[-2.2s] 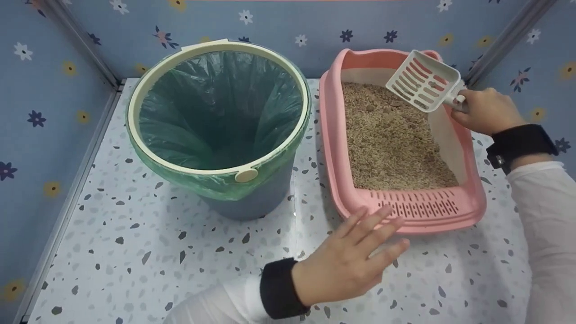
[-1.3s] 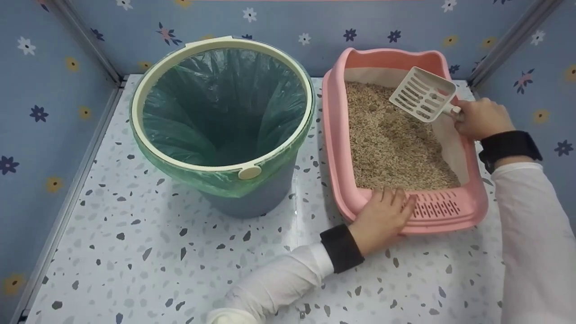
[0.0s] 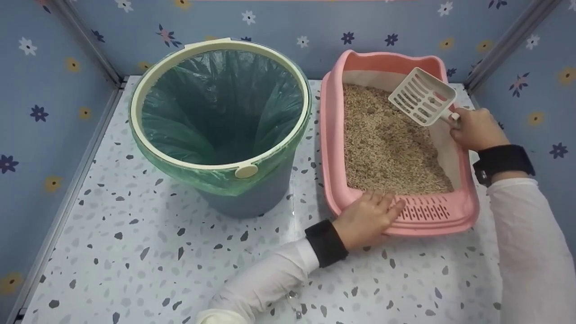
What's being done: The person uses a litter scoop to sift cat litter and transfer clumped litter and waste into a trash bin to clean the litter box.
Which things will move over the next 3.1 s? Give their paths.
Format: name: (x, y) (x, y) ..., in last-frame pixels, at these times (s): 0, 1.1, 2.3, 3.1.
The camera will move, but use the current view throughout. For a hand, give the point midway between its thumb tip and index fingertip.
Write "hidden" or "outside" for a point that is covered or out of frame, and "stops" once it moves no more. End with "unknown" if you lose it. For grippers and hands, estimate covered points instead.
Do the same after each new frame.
pink litter box: (396, 144) (387, 151) (385, 150) hidden
white slotted litter scoop: (424, 98) (436, 108) (434, 103) hidden
left hand: (391, 214) (363, 217) (362, 218) unknown
right hand: (446, 118) (451, 141) (450, 133) unknown

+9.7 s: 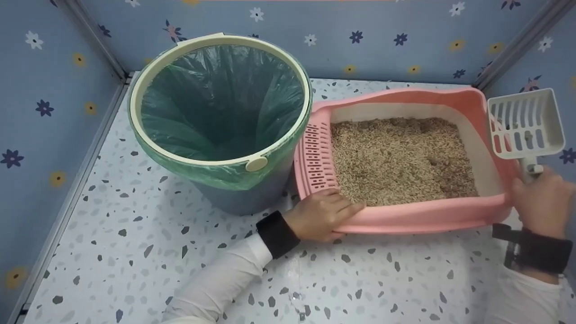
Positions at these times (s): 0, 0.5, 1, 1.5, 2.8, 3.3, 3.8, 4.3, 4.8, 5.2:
white slotted litter scoop: (525, 126) (527, 126) (523, 130) (501, 105) hidden (453, 170) (443, 164) (433, 149) (422, 144) (415, 140)
left hand: (350, 217) (350, 217) (322, 221) (150, 149) (143, 78) stops
right hand: (521, 176) (519, 176) (516, 172) (509, 139) unknown

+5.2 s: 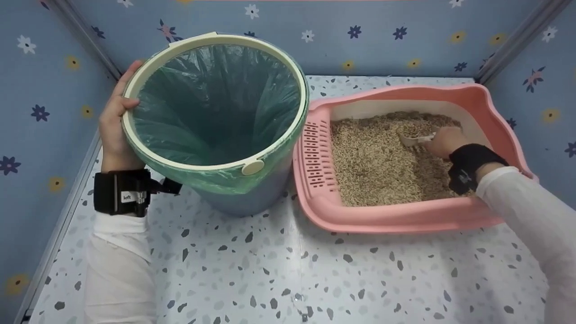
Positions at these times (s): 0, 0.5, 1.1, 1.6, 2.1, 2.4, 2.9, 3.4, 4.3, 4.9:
white slotted litter scoop: (417, 138) (421, 123) (429, 118) (429, 118) (422, 118) (424, 116) (436, 113) (445, 96) (443, 92) (425, 104)
right hand: (421, 143) (424, 143) (432, 143) (431, 143) (430, 138) (432, 136) (443, 135) (445, 134) (445, 131) (439, 133)

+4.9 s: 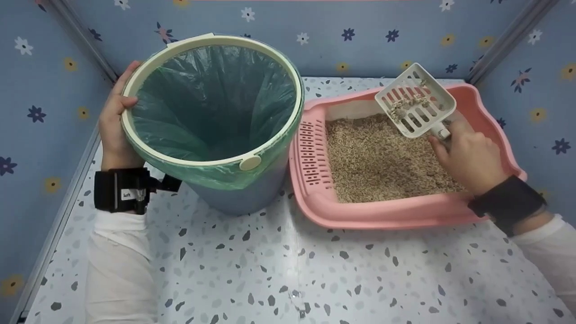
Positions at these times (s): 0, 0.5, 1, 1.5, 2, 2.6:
white slotted litter scoop: (416, 103) (414, 104) (404, 112) (404, 114) (400, 117) (381, 80)
right hand: (430, 130) (421, 135) (423, 148) (420, 149) (418, 145) (404, 109)

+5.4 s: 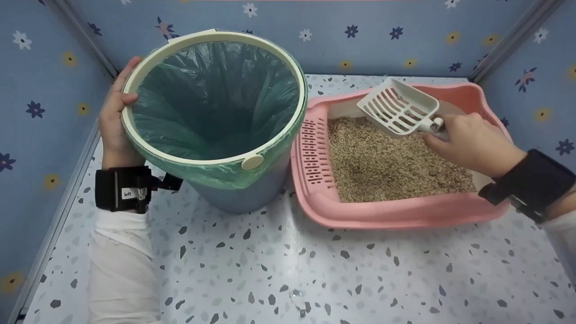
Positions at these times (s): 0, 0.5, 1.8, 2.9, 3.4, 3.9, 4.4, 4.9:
white slotted litter scoop: hidden (431, 136) (414, 136) (415, 123) (417, 115) (418, 116) (419, 112) (429, 91)

